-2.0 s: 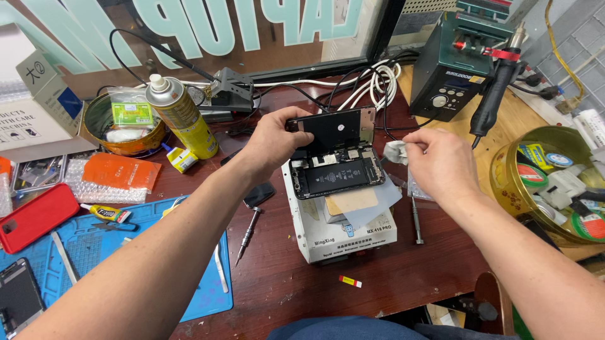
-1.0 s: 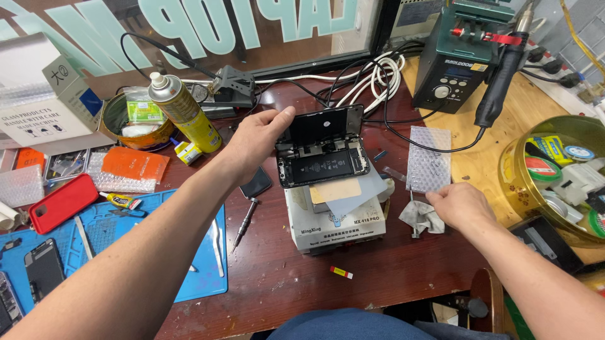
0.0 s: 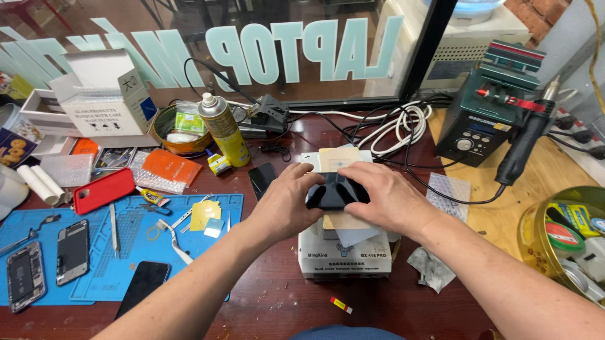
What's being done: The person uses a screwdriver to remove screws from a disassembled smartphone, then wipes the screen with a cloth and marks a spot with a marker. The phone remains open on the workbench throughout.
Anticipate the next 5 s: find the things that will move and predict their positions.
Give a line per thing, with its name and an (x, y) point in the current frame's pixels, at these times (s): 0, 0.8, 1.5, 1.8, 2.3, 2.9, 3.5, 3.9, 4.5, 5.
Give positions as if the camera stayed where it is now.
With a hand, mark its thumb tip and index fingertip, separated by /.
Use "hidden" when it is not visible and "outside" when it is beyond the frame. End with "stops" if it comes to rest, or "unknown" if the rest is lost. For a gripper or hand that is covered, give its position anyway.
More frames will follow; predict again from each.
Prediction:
opened black smartphone: (335, 191) (307, 194) (336, 181) (336, 181) (336, 181) (336, 181) (336, 181) (336, 181) (336, 181) (339, 191)
white marker pen with black end: hidden hidden outside outside outside outside (46, 216) (169, 216) (337, 200) (416, 178)
left hand: (318, 210)/(322, 181) (263, 217)/(262, 216) (72, 221)/(77, 226) outside/(1, 231) outside outside outside (104, 216)/(107, 226) (204, 232)/(204, 229) (282, 196)/(284, 167)
right hand: (346, 210)/(340, 169) (300, 194)/(302, 184) (55, 228)/(66, 222) outside outside outside outside (135, 202)/(122, 217) (322, 187)/(316, 208) (415, 160)/(400, 179)

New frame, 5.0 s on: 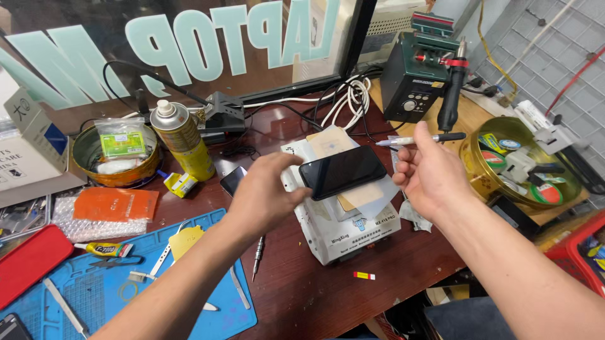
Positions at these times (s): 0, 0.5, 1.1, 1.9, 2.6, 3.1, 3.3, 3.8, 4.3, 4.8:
opened black smartphone: (342, 172) (347, 163) (342, 156) (343, 154) (341, 154) (343, 152) (343, 151) (344, 151) stops
white marker pen with black end: (422, 139) (441, 102) (400, 114) (408, 109) (382, 121) stops
left hand: (306, 191)/(297, 161) (331, 165)/(330, 154) (329, 126)/(330, 124) (327, 128)/(328, 122) stops
right hand: (424, 122)/(412, 142) (439, 87)/(426, 103) (383, 109)/(381, 106) (387, 102)/(388, 103) (365, 115)/(367, 114) stops

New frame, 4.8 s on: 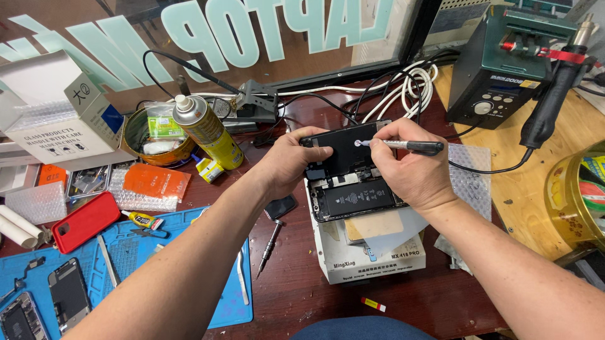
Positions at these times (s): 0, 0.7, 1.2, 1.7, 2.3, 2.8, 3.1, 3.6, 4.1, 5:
opened black smartphone: (352, 176) (351, 175) (351, 175) (351, 176) (359, 192) (365, 189) (345, 195) stops
white marker pen with black end: (403, 145) (401, 147) (401, 147) (402, 145) (532, 98) (435, 125) (410, 117) (346, 137) (169, 83) (104, 209)
left hand: (331, 151)/(334, 138) (331, 151)/(334, 137) (330, 151)/(333, 138) (330, 152)/(333, 137) (333, 191)/(343, 174) (342, 224)/(348, 181) (214, 214)/(212, 213) (214, 260)/(218, 253) (126, 173)/(137, 154) (88, 254)/(100, 242)
right hand: (376, 140)/(380, 141) (372, 144)/(375, 143) (372, 143)/(376, 142) (375, 141)/(377, 141) (498, 87)/(495, 92) (412, 124)/(414, 124) (390, 113)/(394, 119) (324, 144)/(326, 147) (140, 76)/(152, 93) (67, 231)/(90, 232)

